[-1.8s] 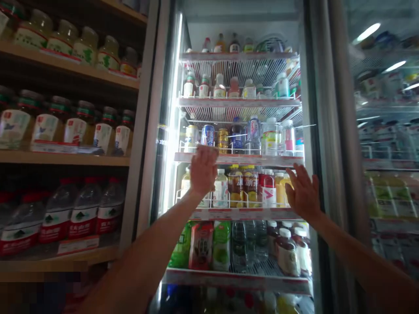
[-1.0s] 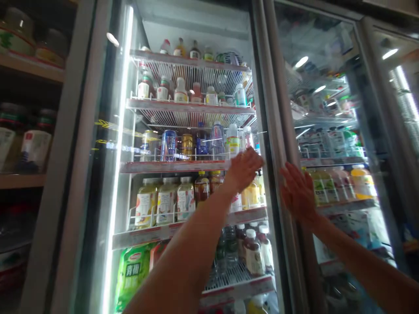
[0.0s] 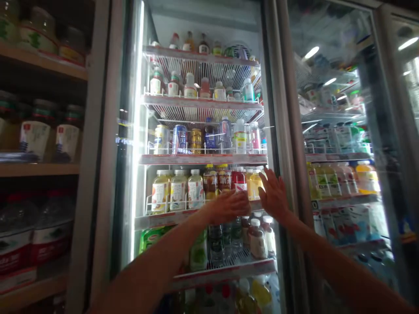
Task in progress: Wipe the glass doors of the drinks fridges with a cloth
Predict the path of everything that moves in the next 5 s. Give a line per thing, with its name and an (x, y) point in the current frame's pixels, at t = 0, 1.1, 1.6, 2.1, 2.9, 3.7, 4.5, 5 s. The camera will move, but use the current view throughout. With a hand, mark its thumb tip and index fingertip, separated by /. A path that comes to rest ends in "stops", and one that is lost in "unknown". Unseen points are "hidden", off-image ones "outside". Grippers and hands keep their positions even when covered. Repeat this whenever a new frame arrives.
small pale cleaning cloth: (240, 200) (166, 225) (171, 211) (201, 205) (255, 236) (192, 274) (154, 243) (168, 223)
left hand: (235, 207)/(247, 203) (161, 230)/(172, 219) (171, 230)/(180, 217) (201, 224)/(210, 211) (252, 249)/(264, 239) (188, 275)/(203, 267) (158, 249)/(160, 231) (146, 252)/(134, 233)
right hand: (261, 187)/(259, 171) (228, 196)/(229, 179) (218, 217)/(212, 202) (235, 224)/(230, 208) (284, 245)/(279, 226) (254, 258)/(247, 240) (217, 263)/(207, 246) (146, 246)/(144, 229)

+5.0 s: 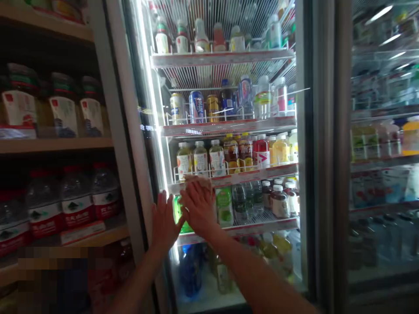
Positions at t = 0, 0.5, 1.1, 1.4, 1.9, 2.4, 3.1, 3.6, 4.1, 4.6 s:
small pale cleaning cloth: (199, 187) (287, 181) (297, 197) (244, 213) (209, 229) (206, 219) (192, 221) (276, 195) (305, 185) (312, 176)
right hand: (184, 205)/(180, 192) (265, 195)/(266, 181) (280, 210)/(288, 196) (246, 231)/(238, 218) (211, 248)/(200, 237) (203, 237)/(195, 224) (195, 238)/(185, 228) (257, 210)/(260, 195) (283, 196)/(288, 182) (285, 183)/(288, 171)

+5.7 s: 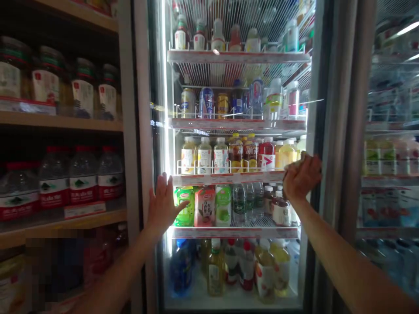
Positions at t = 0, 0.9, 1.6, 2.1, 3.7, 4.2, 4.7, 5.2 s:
small pale cleaning cloth: (310, 167) (216, 161) (176, 158) (229, 138) (283, 128) (210, 137) (256, 119) (310, 98)
left hand: (187, 198)/(171, 175) (179, 197)/(162, 174) (163, 193)/(150, 171) (181, 172)/(165, 148) (192, 156)/(176, 136) (194, 157)/(177, 136) (194, 155)/(176, 134) (195, 134)/(181, 116)
right hand: (286, 166)/(299, 153) (210, 174)/(206, 158) (170, 175)/(161, 159) (226, 148)/(226, 132) (268, 136)/(270, 123) (210, 144)/(207, 136) unknown

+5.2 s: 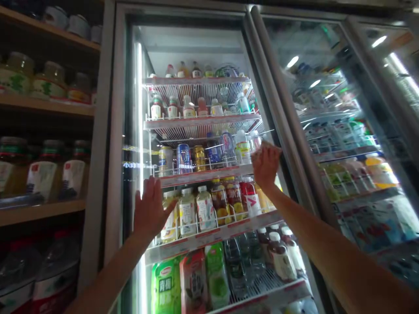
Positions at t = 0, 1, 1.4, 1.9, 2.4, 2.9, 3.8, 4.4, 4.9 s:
small pale cleaning cloth: (269, 152) (254, 146) (210, 164) (158, 160) (160, 162) (184, 172) (213, 179) (224, 180) (196, 166)
left hand: (173, 199)/(158, 181) (163, 195)/(147, 177) (220, 181)/(212, 163) (172, 168)/(163, 155) (174, 173)/(171, 159) (186, 182)/(186, 168) (217, 191)/(217, 175) (219, 188)/(221, 173) (200, 179)/(200, 165)
right hand: (256, 158)/(256, 146) (238, 157)/(239, 145) (221, 178)/(218, 160) (246, 177)/(245, 163) (247, 179)/(245, 165) stops

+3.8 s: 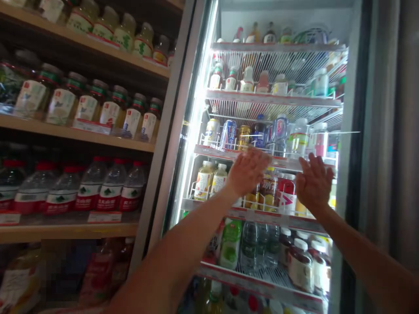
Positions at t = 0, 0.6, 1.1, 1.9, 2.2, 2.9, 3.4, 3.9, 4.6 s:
small pale cleaning cloth: (257, 160) (269, 164) (243, 142) (200, 141) (245, 173) (220, 159) (227, 162) (262, 176) (318, 143)
left hand: (258, 172)/(263, 157) (261, 170)/(268, 157) (245, 156)/(247, 143) (211, 155)/(212, 141) (237, 185)/(246, 172) (221, 173)/(225, 158) (225, 173)/(231, 160) (257, 184)/(268, 172) (325, 165)/(337, 153)
right hand: (298, 173)/(300, 157) (298, 174)/(300, 158) (300, 174)/(301, 159) (298, 175)/(300, 160) (299, 176)/(300, 160) (300, 175)/(301, 161) (300, 180)/(301, 164) (318, 191)/(321, 173) (392, 213)/(401, 188)

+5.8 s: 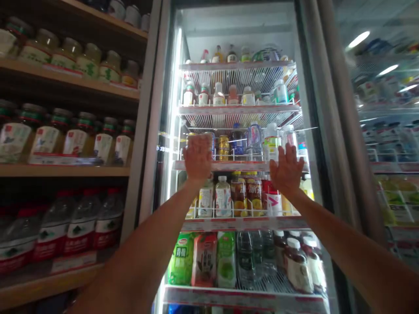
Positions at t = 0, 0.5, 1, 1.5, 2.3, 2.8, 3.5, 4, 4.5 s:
small pale cleaning cloth: (200, 143) (181, 159) (172, 185) (163, 205) (208, 239) (229, 263) (223, 263) (232, 252) (273, 263)
left hand: (210, 154)/(207, 141) (195, 169)/(188, 155) (189, 196)/(180, 180) (183, 216)/(174, 200) (210, 249)/(213, 231) (224, 277)/(234, 263) (219, 275)/(232, 264) (227, 267)/(239, 256) (268, 281)/(285, 272)
right hand: (271, 161)/(277, 147) (271, 161)/(277, 148) (255, 192)/(253, 175) (257, 213)/(254, 195) (252, 227)/(256, 208) (258, 236)/(261, 217) (261, 239)/(263, 220) (276, 257)/(275, 235) (316, 290)/(312, 262)

